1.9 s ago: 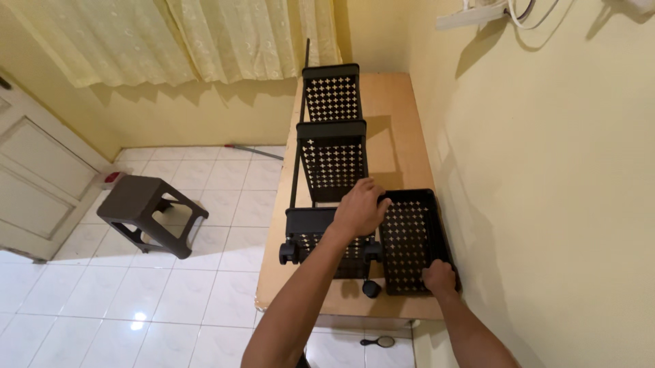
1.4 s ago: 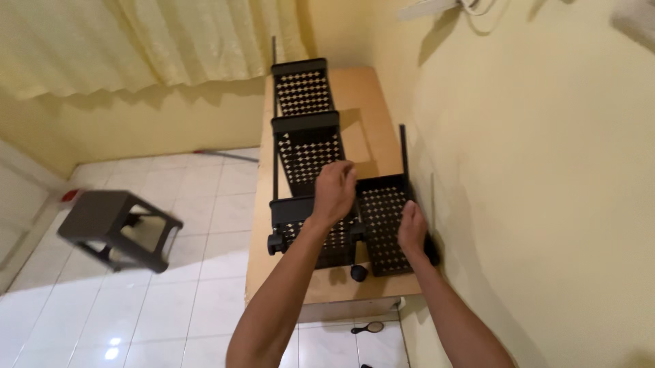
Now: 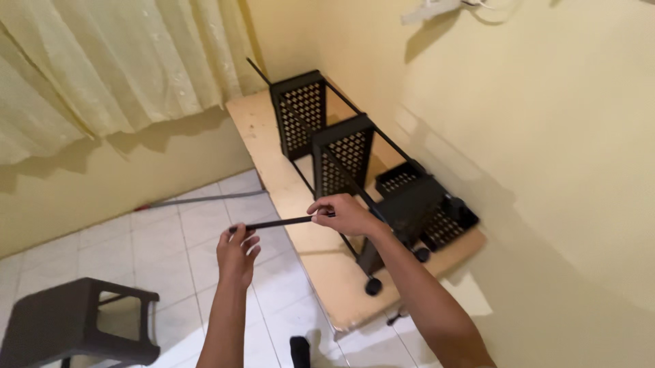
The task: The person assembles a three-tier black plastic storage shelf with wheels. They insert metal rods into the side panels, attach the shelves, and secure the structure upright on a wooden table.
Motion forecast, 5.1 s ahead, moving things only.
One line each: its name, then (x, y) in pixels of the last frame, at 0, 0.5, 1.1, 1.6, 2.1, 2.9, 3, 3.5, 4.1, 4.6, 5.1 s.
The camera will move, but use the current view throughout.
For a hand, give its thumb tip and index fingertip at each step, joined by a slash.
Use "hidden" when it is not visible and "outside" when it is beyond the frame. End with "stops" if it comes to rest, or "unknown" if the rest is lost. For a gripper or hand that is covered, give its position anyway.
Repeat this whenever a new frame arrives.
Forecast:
black three-tier wheeled shelf: (344, 158) (344, 158) (344, 158) (344, 158) (344, 158) (389, 188) (390, 192) (386, 190) (382, 177) (382, 184) (387, 196)
black metal rod: (280, 222) (241, 182) (236, 143) (221, 119) (241, 79) (311, 66) (315, 67) (320, 71) (326, 79) stops
left hand: (241, 225)/(241, 226) (202, 201)/(205, 214) (206, 156)/(207, 165) (210, 119)/(218, 118) (248, 75)/(258, 75) (317, 68)/(320, 73) (320, 69)/(323, 74) (326, 72)/(330, 79) (331, 81)/(331, 88) (335, 83)/(328, 87) (338, 83)/(330, 88)
right hand: (314, 220)/(311, 212) (271, 158)/(269, 159) (269, 118)/(265, 120) (242, 113)/(243, 113) (315, 74)/(317, 78) (362, 92)/(365, 110) (365, 93)/(366, 112) (368, 94)/(366, 111) (352, 91)/(354, 99) (352, 97)/(354, 105) (367, 103)/(365, 111)

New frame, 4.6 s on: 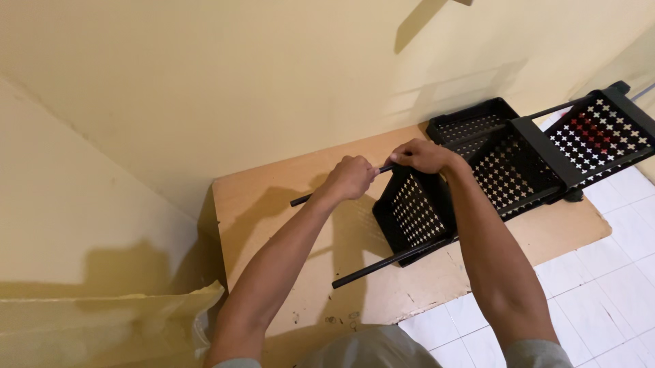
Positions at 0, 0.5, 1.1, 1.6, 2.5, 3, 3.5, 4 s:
left hand: (377, 170)/(366, 184) (383, 166)/(371, 182) (382, 169)/(377, 182) (385, 168)/(370, 187) (391, 170)/(379, 177) (389, 169)/(381, 171) (369, 174)/(354, 192) (373, 171)/(357, 181)
right hand: (393, 158)/(391, 162) (399, 144)/(401, 152) (403, 146)/(399, 146) (405, 151)/(400, 149) (405, 144)/(401, 145) (404, 149)/(399, 142) (397, 146)/(393, 145) (400, 148)/(393, 143)

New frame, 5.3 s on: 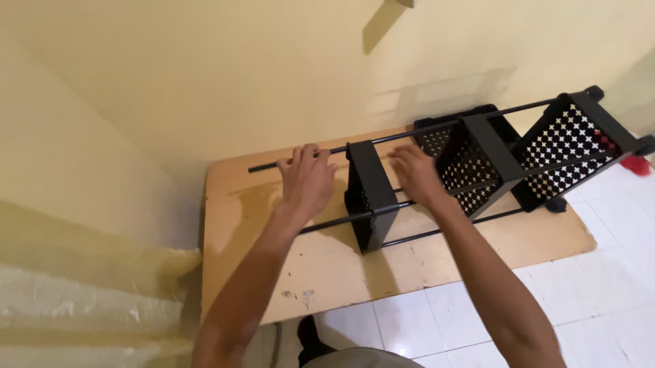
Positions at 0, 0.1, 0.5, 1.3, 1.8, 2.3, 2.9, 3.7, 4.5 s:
black three-tier wheeled shelf: (477, 169) (477, 169) (477, 169) (466, 181) (455, 193) (451, 198) (447, 205) stops
black metal rod: (298, 159) (298, 159) (298, 159) (297, 142) (302, 182) (303, 202) (288, 203) stops
left hand: (332, 166)/(327, 156) (345, 182)/(343, 176) (363, 234)/(352, 222) (347, 224)/(341, 219) (346, 222)/(341, 215) (340, 224)/(334, 218) (346, 215)/(332, 202) (442, 184)/(423, 172) (503, 188)/(472, 188)
right hand: (392, 161)/(391, 156) (427, 164)/(426, 159) (466, 208)/(488, 194) (454, 193)/(476, 192) (443, 186)/(462, 184) (437, 186)/(455, 188) (462, 196)/(465, 196) (478, 181)/(474, 176) (479, 159)/(473, 152)

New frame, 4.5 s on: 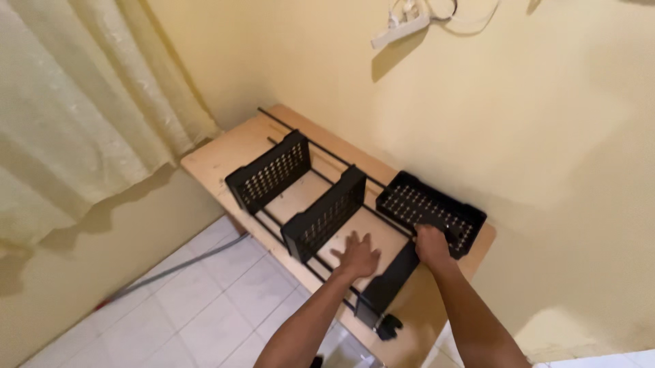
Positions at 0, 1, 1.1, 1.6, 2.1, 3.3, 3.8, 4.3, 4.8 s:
black metal rod: hidden hidden hidden hidden hidden (277, 202) (183, 256) (156, 225) (160, 203)
left hand: (378, 251)/(365, 233) (410, 236)/(403, 229) (412, 227)/(408, 217) (422, 216)/(417, 218) (423, 213)/(418, 213) (264, 264)/(259, 252) (188, 272)/(166, 260) (164, 233)/(176, 220) (173, 200)/(182, 192)
right hand: (414, 236)/(415, 228) (441, 220)/(440, 217) (448, 221)/(448, 219) (458, 235)/(455, 224) (458, 232)/(456, 231) (305, 249)/(300, 244) (233, 274)/(228, 268) (209, 225)/(204, 225) (204, 187)/(210, 195)

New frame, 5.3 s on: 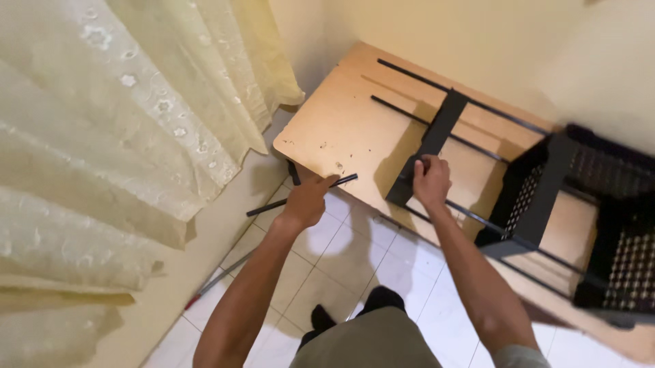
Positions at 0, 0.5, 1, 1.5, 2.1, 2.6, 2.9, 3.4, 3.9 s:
black three-tier wheeled shelf: (527, 196) (525, 196) (528, 192) (529, 192) (531, 186) (530, 186) (529, 185) (526, 183) (524, 190)
black metal rod: (303, 195) (332, 164) (349, 147) (357, 139) (364, 135) (363, 138) (362, 137) (360, 136) (361, 145)
left hand: (324, 197)/(335, 177) (362, 179)/(384, 167) (391, 177)/(402, 174) (392, 179)/(396, 180) (393, 177)/(390, 178) (394, 180)/(386, 179) (384, 170)/(382, 177) stops
right hand: (418, 160)/(422, 158) (427, 157)/(433, 171) (433, 154)/(435, 172) (430, 157)/(433, 178) (432, 152)/(434, 173) (430, 152)/(432, 173) stops

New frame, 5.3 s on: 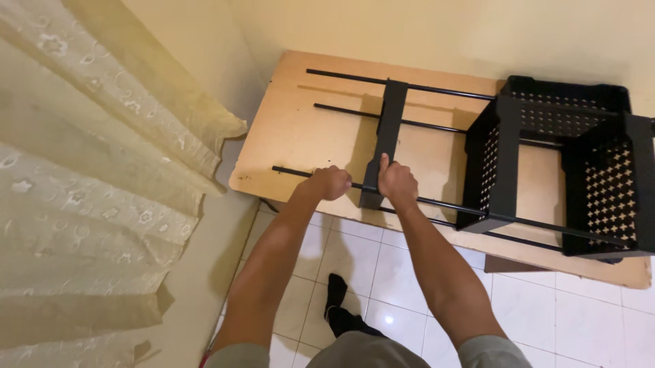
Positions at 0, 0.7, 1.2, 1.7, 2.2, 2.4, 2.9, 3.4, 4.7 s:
black three-tier wheeled shelf: (491, 167) (509, 180) (509, 180) (509, 180) (513, 186) (519, 185) (544, 166) (527, 144) (527, 134)
black metal rod: (347, 110) (347, 110) (347, 110) (345, 118) (343, 126) (334, 132) (336, 161) (344, 170) (354, 162)
black metal rod: (318, 178) (327, 191) (327, 191) (327, 194) (321, 181) (320, 146) (355, 82) (359, 56) (361, 39)
left hand: (348, 185)/(346, 185) (348, 208)/(351, 187) (360, 199)/(352, 181) (362, 205)/(356, 186) (352, 193)/(348, 198) (351, 174)/(348, 171) (377, 126)/(375, 106) (377, 101)/(376, 83) (392, 160)/(391, 156)
right hand: (384, 155)/(391, 172) (408, 197)/(414, 185) (464, 219)/(507, 215) (460, 219)/(500, 213) (461, 225)/(496, 222) (476, 199)/(514, 196) (523, 143)/(567, 139) (516, 109)/(552, 111) (534, 127)/(541, 118)

